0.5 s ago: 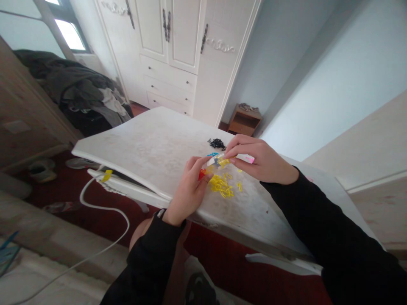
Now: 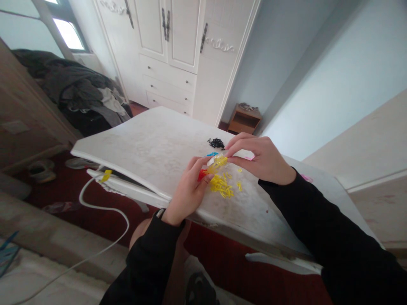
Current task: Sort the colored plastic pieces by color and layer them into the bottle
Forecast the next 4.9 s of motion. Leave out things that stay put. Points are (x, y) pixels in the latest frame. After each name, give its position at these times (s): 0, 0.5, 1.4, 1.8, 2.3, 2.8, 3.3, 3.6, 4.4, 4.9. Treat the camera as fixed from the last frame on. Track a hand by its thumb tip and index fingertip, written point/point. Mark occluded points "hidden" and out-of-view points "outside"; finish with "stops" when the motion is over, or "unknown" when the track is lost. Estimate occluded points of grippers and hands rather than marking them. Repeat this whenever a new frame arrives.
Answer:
clear plastic bottle: (212, 167) (211, 164) (204, 160) (205, 160) (206, 160) (206, 162) (212, 166) (211, 166) (207, 161) (207, 163)
yellow plastic pieces: (219, 162) (221, 185) stops
left hand: (213, 173)/(216, 160) (210, 172)/(212, 160) (207, 169)/(203, 156) (207, 170)/(204, 158) (208, 170)/(204, 158) (208, 170)/(205, 158) (212, 173)/(213, 160) (212, 173)/(213, 160) (208, 170)/(205, 158) (208, 170)/(206, 159)
right hand: (227, 157)/(228, 161) (232, 154)/(229, 154) (242, 189)/(238, 184) (233, 181)/(235, 182) (231, 179)/(223, 178) (231, 167)/(233, 169) (229, 156)/(231, 160) (225, 158)/(226, 161) (225, 178)/(221, 171) (215, 187)/(213, 189)

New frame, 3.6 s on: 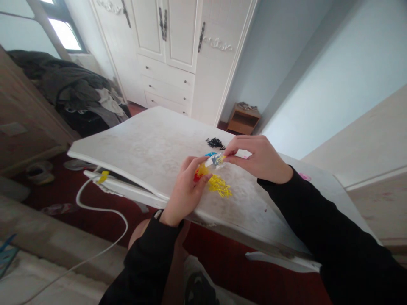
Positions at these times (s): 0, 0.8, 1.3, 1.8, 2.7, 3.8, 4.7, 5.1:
clear plastic bottle: (209, 166) (205, 161) (205, 162) (206, 164) (210, 167) (207, 166) (197, 157) (199, 158)
yellow plastic pieces: (219, 186) (219, 186) (218, 183) (230, 157) (223, 161) (223, 187) stops
left hand: (210, 173)/(211, 160) (206, 169)/(203, 158) (206, 170)/(203, 159) (206, 171)/(206, 158) (209, 173)/(211, 159) (209, 172)/(210, 159) (199, 167)/(197, 155) (201, 167)/(198, 156)
right hand: (222, 157)/(223, 160) (223, 177)/(219, 171) (213, 186)/(211, 189) (228, 162)/(225, 159) (224, 159)/(224, 161) (222, 163)/(220, 162) (215, 174)/(218, 175) (210, 183)/(212, 187)

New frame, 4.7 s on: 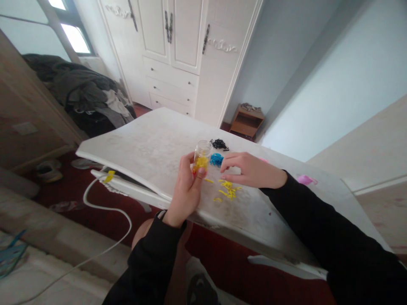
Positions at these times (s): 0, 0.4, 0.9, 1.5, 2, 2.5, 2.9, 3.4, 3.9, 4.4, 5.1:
clear plastic bottle: (202, 158) (204, 159) (204, 159) (205, 160) (211, 165) (212, 166) (206, 160) (207, 161) (211, 163) (211, 166) (211, 167)
yellow plastic pieces: (227, 190) (224, 189) (222, 188) (228, 189) (228, 189) (228, 189) (228, 189) (227, 190) (237, 146) (224, 152) (233, 192)
left hand: (203, 168)/(201, 156) (205, 168)/(202, 157) (206, 169)/(202, 157) (207, 169)/(203, 157) (209, 172)/(210, 160) (211, 172)/(211, 160) (208, 170)/(205, 158) (209, 171)/(205, 159) (210, 172)/(210, 161) (214, 174)/(215, 161) (213, 174)/(213, 162)
right hand: (219, 176)/(222, 176) (214, 184)/(216, 189) (215, 203)/(215, 192) (224, 180)/(227, 182) (232, 151)/(237, 153) (228, 152)/(229, 156) (230, 197)/(223, 179) (226, 186)/(226, 189) (234, 147)/(237, 147) (224, 153)/(227, 154) (230, 152)/(231, 158)

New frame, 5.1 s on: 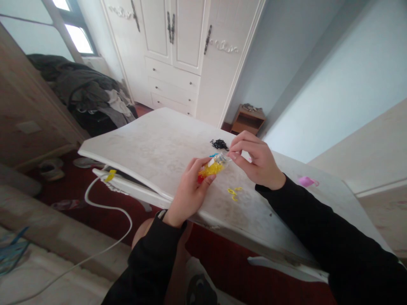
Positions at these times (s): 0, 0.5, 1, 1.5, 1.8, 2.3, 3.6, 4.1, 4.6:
clear plastic bottle: (212, 167) (204, 159) (206, 160) (207, 160) (207, 161) (208, 161) (214, 168) (213, 169) (214, 173)
yellow plastic pieces: (234, 193) (234, 193) (234, 193) (233, 191) (232, 192) (232, 192) (233, 157) (216, 171) (212, 174)
left hand: (214, 174)/(214, 162) (207, 169)/(203, 157) (208, 171)/(203, 158) (210, 171)/(205, 159) (210, 172)/(204, 159) (210, 172)/(205, 160) (216, 176)/(216, 163) (216, 177)/(216, 163) (219, 178)/(220, 165)
right hand: (231, 152)/(232, 158) (217, 173)/(215, 175) (232, 185)/(236, 187) (238, 187)/(241, 190) (234, 190)/(238, 193) (230, 194)/(235, 191) (232, 159)/(233, 158) (231, 162)/(226, 167) (222, 180)/(216, 175)

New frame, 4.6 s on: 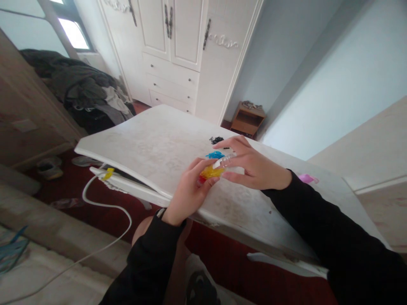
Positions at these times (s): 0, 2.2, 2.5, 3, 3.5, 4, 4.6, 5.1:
clear plastic bottle: (214, 170) hidden (205, 159) (210, 161) stops
yellow plastic pieces: (212, 172) hidden (199, 164) stops
blue plastic pieces: (216, 155) (219, 157) (229, 145) (230, 153) (223, 158) (221, 156) (216, 159) (215, 161)
right hand: (222, 178)/(216, 172) (220, 156)/(219, 156) (227, 148)/(226, 146) (227, 156)/(225, 155) (226, 159)/(228, 163) (225, 155)/(225, 155) (225, 152)/(225, 155) (227, 152)/(229, 151)

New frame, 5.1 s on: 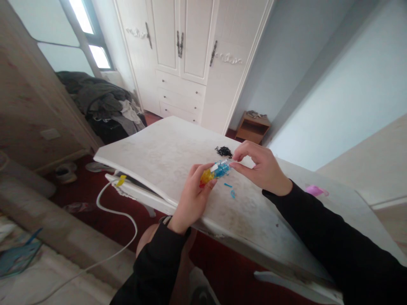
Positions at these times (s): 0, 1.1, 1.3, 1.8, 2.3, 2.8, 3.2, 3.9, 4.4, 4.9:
blue plastic pieces: (221, 170) (213, 170) (224, 167) (225, 168) (236, 156) (230, 166) (228, 170) (227, 170) (221, 173) (219, 175)
right hand: (232, 163)/(234, 163) (236, 154)/(232, 158) (224, 175)/(223, 160) (225, 167)/(224, 167) (236, 159)/(240, 155) (232, 166)/(231, 168) (231, 167)/(233, 170) (231, 167)/(232, 170) (231, 163)/(231, 162) (229, 170)/(223, 170)

